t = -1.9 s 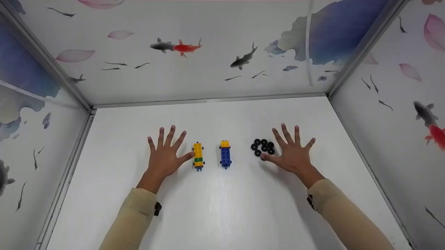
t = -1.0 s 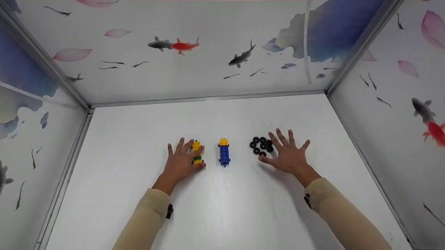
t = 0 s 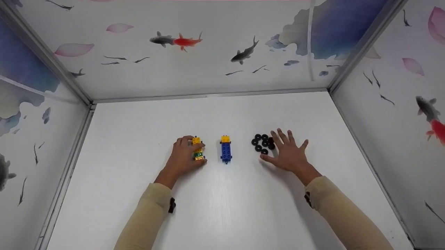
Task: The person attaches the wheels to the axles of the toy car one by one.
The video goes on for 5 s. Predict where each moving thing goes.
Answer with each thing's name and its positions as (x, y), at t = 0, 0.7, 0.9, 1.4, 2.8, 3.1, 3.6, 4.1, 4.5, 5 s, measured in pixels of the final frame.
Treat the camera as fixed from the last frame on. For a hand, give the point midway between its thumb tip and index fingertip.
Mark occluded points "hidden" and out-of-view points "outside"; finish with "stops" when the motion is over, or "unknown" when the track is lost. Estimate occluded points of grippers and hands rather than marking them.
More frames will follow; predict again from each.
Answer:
yellow and green toy car: (197, 150) (201, 146) (202, 147) (203, 147) (203, 149) (204, 150) stops
black toy wheel: (271, 140) (271, 140) (271, 140) (271, 140) (279, 147) (280, 148) (278, 152) (276, 156) (274, 159) (266, 158)
left hand: (209, 153) (214, 149) (214, 147) (211, 143) (207, 141) (207, 142) (210, 142) stops
right hand: (269, 144) (270, 145) (271, 145) (274, 143) (281, 148) (281, 149) (279, 153) (278, 157) (274, 160) (266, 160)

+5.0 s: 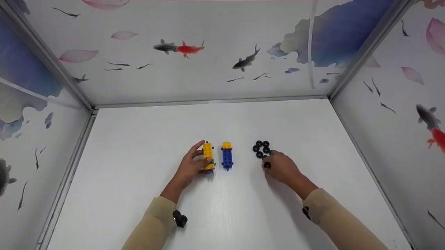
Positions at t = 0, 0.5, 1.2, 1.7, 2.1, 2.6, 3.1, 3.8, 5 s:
yellow and green toy car: (209, 157) (210, 158) (211, 156) (213, 155) (213, 155) (214, 155) (215, 154) (217, 154) (219, 155)
black toy wheel: (268, 165) (257, 159) (238, 149) (229, 146) (223, 145) stops
left hand: (212, 150) (213, 152) (214, 151) (216, 151) (215, 151) (216, 151) (217, 150) (219, 150) (224, 160)
right hand: (268, 167) (257, 161) (239, 151) (230, 148) (226, 147) stops

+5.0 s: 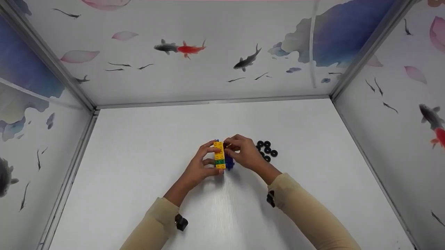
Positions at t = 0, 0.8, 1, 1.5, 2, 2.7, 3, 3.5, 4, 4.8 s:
black toy wheel: (274, 153) (274, 153) (274, 153) (274, 153) (274, 153) (276, 154) (277, 154) (271, 152) (260, 151) (239, 157)
right hand: (226, 148) (235, 148) (242, 150) (258, 152) (272, 152) (278, 156) (277, 155) (272, 154) (261, 154) (241, 160)

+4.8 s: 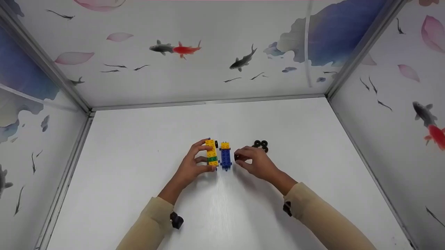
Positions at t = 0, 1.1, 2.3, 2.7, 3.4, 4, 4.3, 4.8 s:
yellow and green toy car: (212, 153) (213, 154) (215, 155) (216, 154) (217, 155) (218, 154) (221, 156) (222, 156)
black toy wheel: (236, 157) (223, 162) (222, 163) (223, 162) (224, 163) (226, 165) stops
left hand: (218, 158) (220, 159) (220, 160) (222, 160) (224, 160) (221, 151) stops
right hand: (238, 160) (226, 165) (224, 164) (225, 164) (225, 164) (227, 155) (228, 143) (224, 143)

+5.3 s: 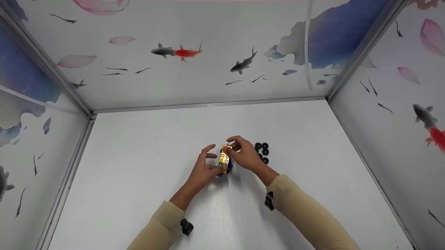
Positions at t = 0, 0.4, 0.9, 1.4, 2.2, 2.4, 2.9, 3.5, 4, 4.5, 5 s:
yellow and green toy car: (224, 159) (223, 157) (222, 154) (221, 158) (219, 159) (219, 159) (221, 156) (218, 153) (214, 154) stops
left hand: (224, 155) (220, 154) (213, 147) (214, 144) (220, 150) (220, 149) (225, 149) (223, 149) (218, 152) stops
right hand: (228, 146) (231, 147) (231, 153) (227, 164) (223, 167) (223, 165) (226, 164) (225, 164) (248, 156) (265, 149) (268, 150)

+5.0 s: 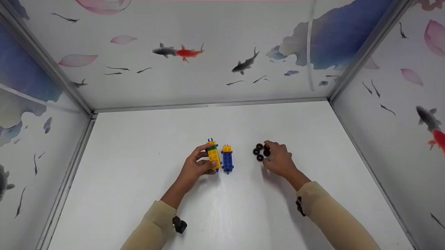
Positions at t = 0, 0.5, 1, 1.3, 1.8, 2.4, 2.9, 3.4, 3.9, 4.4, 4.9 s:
black toy wheel: (266, 147) (273, 152) (276, 154) (275, 153) (258, 149) (238, 150) (225, 150) stops
right hand: (269, 151) (275, 153) (276, 155) (276, 153) (258, 150) (238, 152) (228, 151) stops

